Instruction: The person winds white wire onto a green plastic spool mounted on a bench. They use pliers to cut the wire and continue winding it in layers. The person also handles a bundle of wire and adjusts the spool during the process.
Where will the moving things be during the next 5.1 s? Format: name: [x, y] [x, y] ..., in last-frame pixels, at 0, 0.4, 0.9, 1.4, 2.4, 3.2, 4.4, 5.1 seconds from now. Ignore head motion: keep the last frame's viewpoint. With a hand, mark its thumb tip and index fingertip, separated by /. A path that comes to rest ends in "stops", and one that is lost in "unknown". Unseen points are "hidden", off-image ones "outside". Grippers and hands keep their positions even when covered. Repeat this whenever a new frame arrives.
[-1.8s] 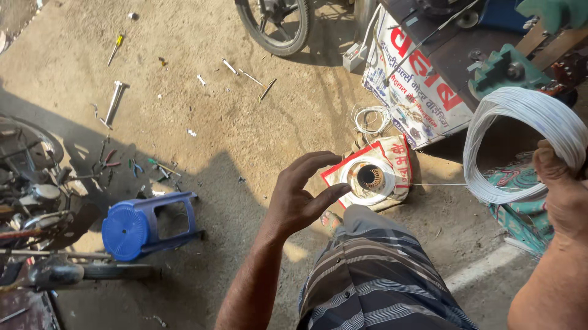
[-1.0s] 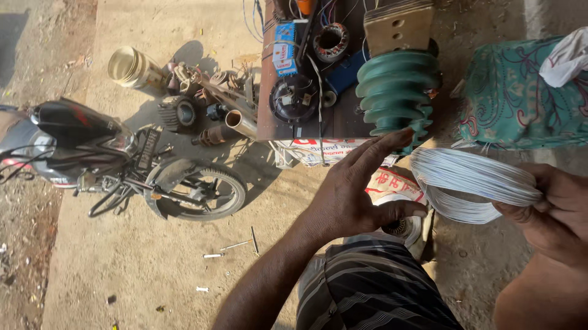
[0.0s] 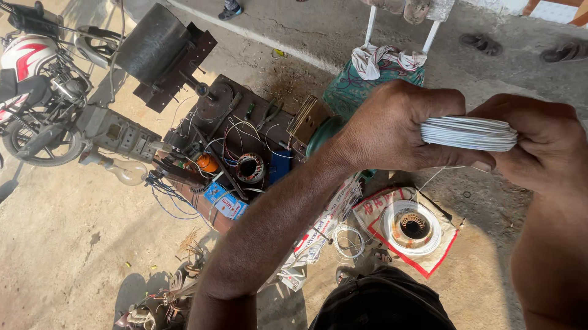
coil of white wire: [469, 134] [389, 104] [314, 64] [296, 70] [287, 64] [302, 74] [289, 72] [333, 103]
strand of white wire: [434, 177] [400, 162] [365, 128] [336, 112] [281, 80] [188, 76] [325, 116] [352, 147]
left hand: [478, 171]/[451, 135] [404, 135]/[395, 91] [328, 62]/[305, 51] [311, 68]/[293, 58] [286, 75]/[245, 19] [197, 79]/[173, 73] [312, 73]/[304, 20] [332, 131]/[334, 82]
right hand: [470, 139]/[467, 127] [390, 101]/[393, 84] [348, 84]/[356, 44] [334, 85]/[353, 54] [301, 27]/[289, 17] [315, 47]/[307, 42] [294, 44]/[304, 46] [350, 110]/[336, 87]

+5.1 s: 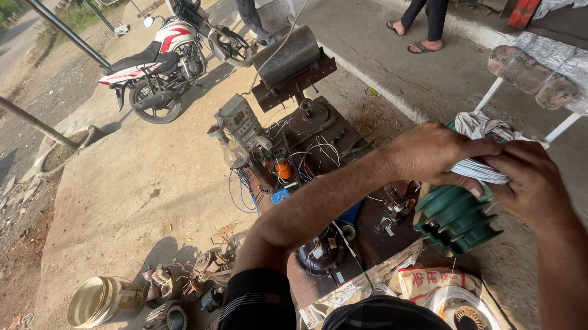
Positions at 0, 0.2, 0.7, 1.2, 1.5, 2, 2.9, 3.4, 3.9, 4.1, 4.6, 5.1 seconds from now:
coil of white wire: [480, 169] [493, 166] [499, 171] [505, 173] [502, 164] [501, 164] [505, 170] [500, 171] [499, 170] [495, 170] [495, 166] [499, 163]
strand of white wire: [483, 220] [482, 229] [481, 247] [492, 229] [507, 243] [496, 239] [520, 236] [496, 238] [503, 239] [509, 245] [468, 253] [423, 258]
left hand: [478, 198]/[498, 150] [491, 199]/[513, 149] [489, 186]/[497, 159] [497, 183]/[508, 147] [511, 170]/[525, 144] [514, 135]/[497, 136] [510, 132]/[504, 126] [513, 147]/[496, 149] [512, 146]/[499, 146] [515, 148]/[496, 147] [519, 146]/[488, 145] [517, 141]/[492, 141]
right hand: [488, 180]/[485, 153] [479, 171]/[493, 152] [509, 203]/[516, 183] [490, 203]/[499, 194] [510, 186]/[526, 173] [499, 168]/[508, 156] [488, 161]/[497, 141] [492, 183]/[509, 173] [508, 168]/[513, 161] [505, 171]/[507, 163] [468, 224]/[468, 211] [437, 235]/[436, 231]

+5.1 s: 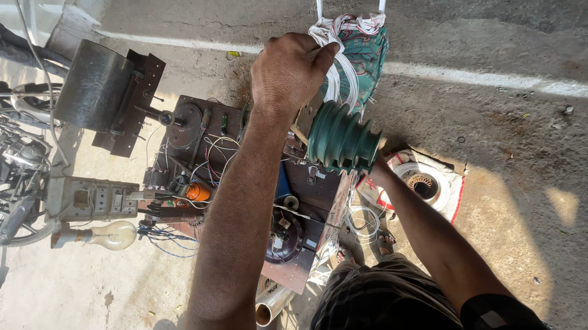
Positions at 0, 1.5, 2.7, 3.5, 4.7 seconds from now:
strand of white wire: [356, 179] hidden [338, 173] hidden [359, 96]
right hand: [353, 153]/[351, 150] [357, 151]/[357, 150] [330, 184]/[333, 189] [349, 153]/[348, 145] [348, 99]/[382, 98]

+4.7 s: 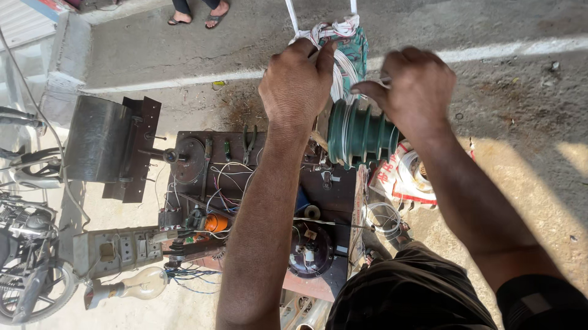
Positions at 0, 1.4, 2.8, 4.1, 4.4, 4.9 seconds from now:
strand of white wire: [367, 84] [347, 186] [374, 60] [333, 138] [349, 187] [373, 67]
right hand: [357, 90]/[391, 81] [343, 210]/[351, 210] [354, 68]/[377, 62] [367, 143]/[365, 141] [347, 208]/[354, 208] [355, 81]/[374, 76]

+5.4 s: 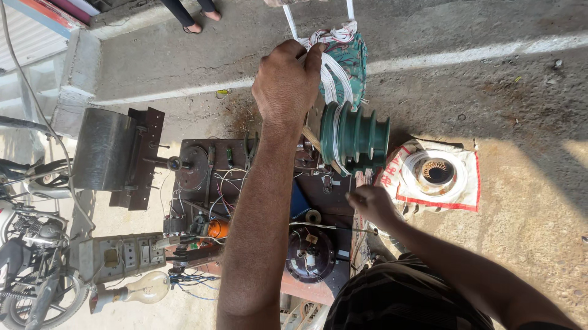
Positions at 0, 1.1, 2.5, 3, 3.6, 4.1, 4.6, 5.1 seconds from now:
strand of white wire: [349, 183] [339, 142] [335, 140] [335, 130] [338, 139] [335, 122] [339, 140] [337, 137]
right hand: [347, 198]/[352, 201] [366, 123]/[367, 121] [361, 169]/[361, 165] [334, 164]/[350, 156] [358, 171]/[358, 173] [336, 153]/[353, 148] [359, 169]/[365, 164] [350, 169]/[360, 166]

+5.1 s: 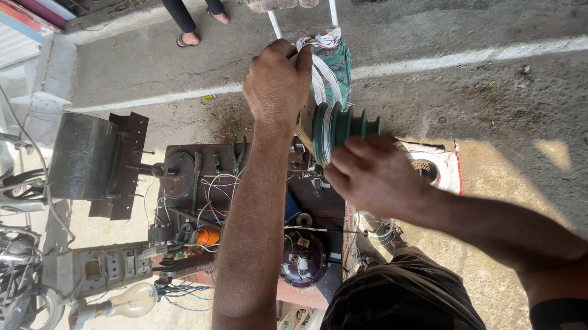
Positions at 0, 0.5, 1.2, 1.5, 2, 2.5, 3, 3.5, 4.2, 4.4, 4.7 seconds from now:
strand of white wire: [327, 136] [326, 140] [333, 114] [331, 101] [330, 141] [334, 192] [319, 131] [334, 176] [335, 142] [334, 141] [331, 195]
right hand: [340, 166]/[350, 163] [354, 160]/[356, 161] [330, 108]/[357, 94] [325, 125]/[354, 104] [348, 96]/[361, 100] [333, 214]/[339, 216] [327, 142]/[331, 144] [335, 169]/[347, 164] [364, 118]/[359, 120] [351, 164]/[351, 163] [331, 222]/[336, 220]

